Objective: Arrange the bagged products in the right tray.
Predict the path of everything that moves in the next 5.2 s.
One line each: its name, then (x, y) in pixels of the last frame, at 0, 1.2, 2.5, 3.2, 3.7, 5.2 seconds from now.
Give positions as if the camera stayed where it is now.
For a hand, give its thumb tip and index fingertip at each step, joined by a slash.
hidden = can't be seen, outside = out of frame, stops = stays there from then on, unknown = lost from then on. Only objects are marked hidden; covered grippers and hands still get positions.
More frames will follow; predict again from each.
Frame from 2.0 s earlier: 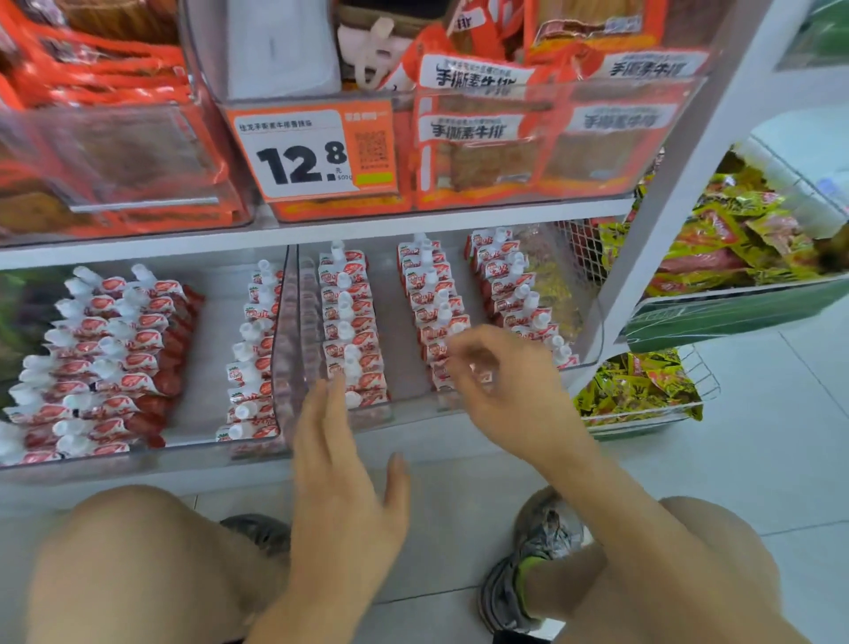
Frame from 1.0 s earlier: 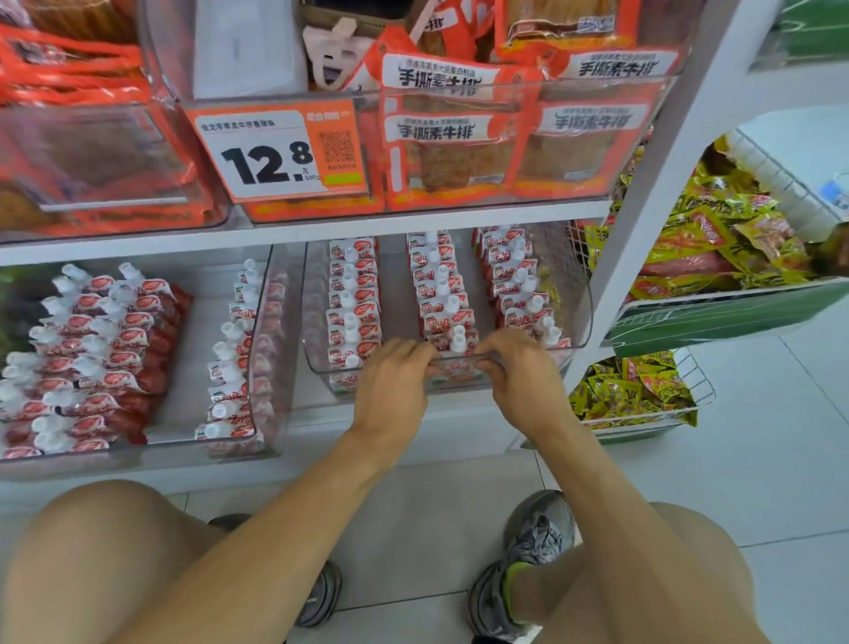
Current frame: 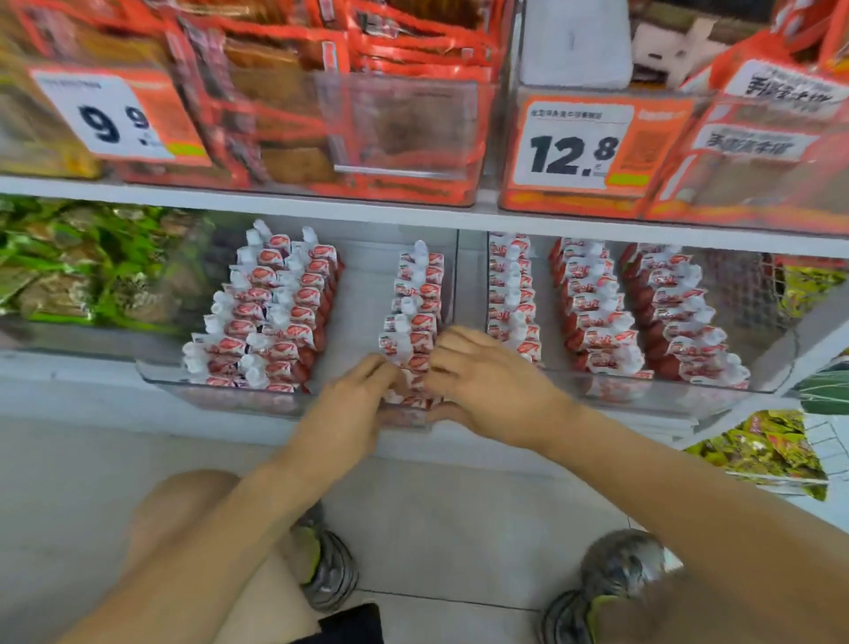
clear plastic tray of pouches: (312, 319) (318, 312) (319, 314) (335, 318) stops
row of red and white spout pouches: (292, 316) (292, 316) (292, 316) (306, 315) (309, 311) (335, 322)
left hand: (402, 419)/(402, 394) (422, 243)/(436, 264) (441, 367)/(452, 369) (292, 395)/(303, 338) (318, 378)/(315, 347) (324, 286)/(323, 287)
right hand: (424, 407)/(437, 384) (457, 386)/(463, 322) (458, 397)/(467, 334) (304, 372)/(312, 304) (306, 391)/(305, 341) (345, 302)/(358, 289)

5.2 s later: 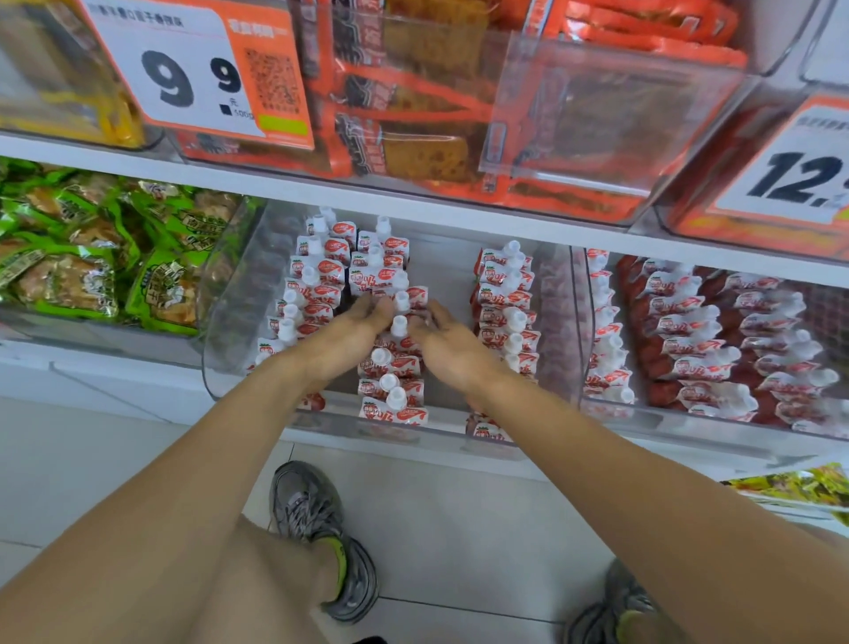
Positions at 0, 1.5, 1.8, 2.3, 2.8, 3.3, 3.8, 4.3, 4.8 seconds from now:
row of red and white spout pouches: (391, 329) (407, 339) (408, 339) (410, 341) (408, 338) (406, 327) (403, 325) (405, 329) (406, 331)
left hand: (390, 291)/(377, 287) (386, 244)/(419, 265) (404, 245)/(419, 254) (400, 249)/(422, 266) (392, 254)/(424, 278) (412, 338)/(420, 342) (402, 349)/(404, 361) (407, 362)/(412, 353) (392, 296)/(377, 300)
right hand: (415, 312)/(422, 294) (425, 263)/(418, 256) (423, 260)/(418, 248) (419, 261)/(431, 256) (429, 269)/(427, 271) (385, 346)/(415, 313) (393, 398)/(369, 373) (418, 398)/(383, 385) (425, 305)/(436, 304)

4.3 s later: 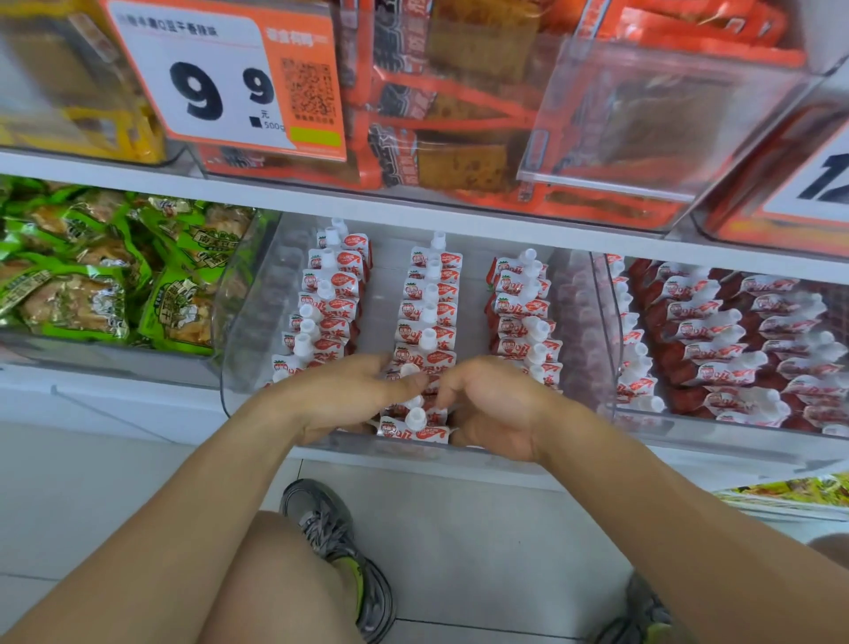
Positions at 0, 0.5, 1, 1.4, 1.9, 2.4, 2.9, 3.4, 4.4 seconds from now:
clear plastic tray of pouches: (422, 343) (422, 343) (422, 343) (422, 343) (422, 343) (422, 343) (429, 337) (432, 338) (437, 334)
left hand: (432, 376)/(433, 366) (413, 308)/(393, 312) (421, 257)/(427, 274) (422, 261)/(433, 268) (436, 354)/(434, 364) (356, 344)/(347, 319) (238, 383)/(248, 387) (235, 386)/(249, 378) (242, 385)/(260, 376)
right hand: (443, 413)/(406, 401) (445, 316)/(453, 315) (444, 260)/(447, 261) (441, 261)/(447, 257) (423, 337)/(420, 344) (420, 352)/(436, 322) (290, 295)/(284, 328) (313, 284)/(343, 271) (309, 242)/(341, 255)

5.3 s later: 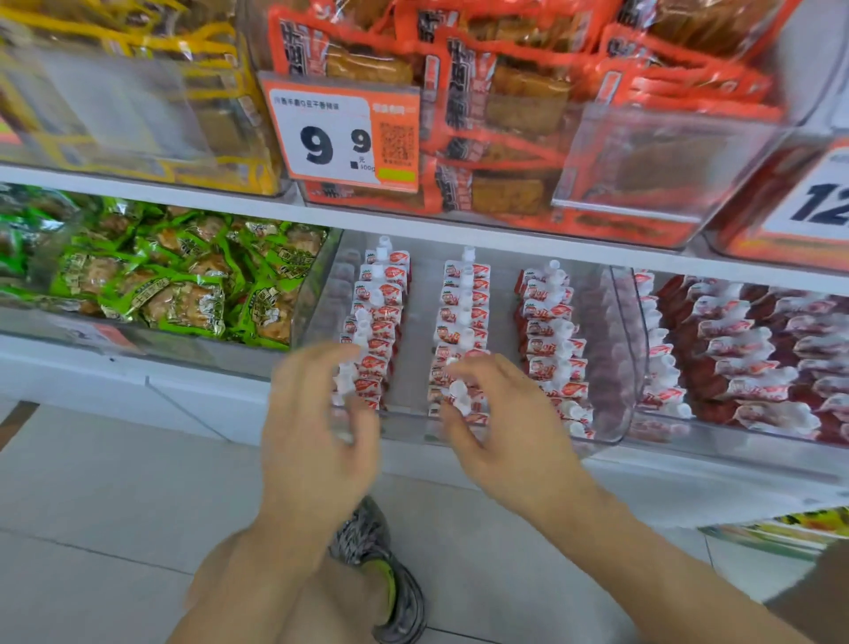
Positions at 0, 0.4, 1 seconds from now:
left hand: (354, 389)/(353, 344) (387, 451)/(412, 432) (421, 396)/(441, 388)
right hand: (446, 406)/(445, 372) (504, 466)/(493, 434) (520, 418)/(502, 392)

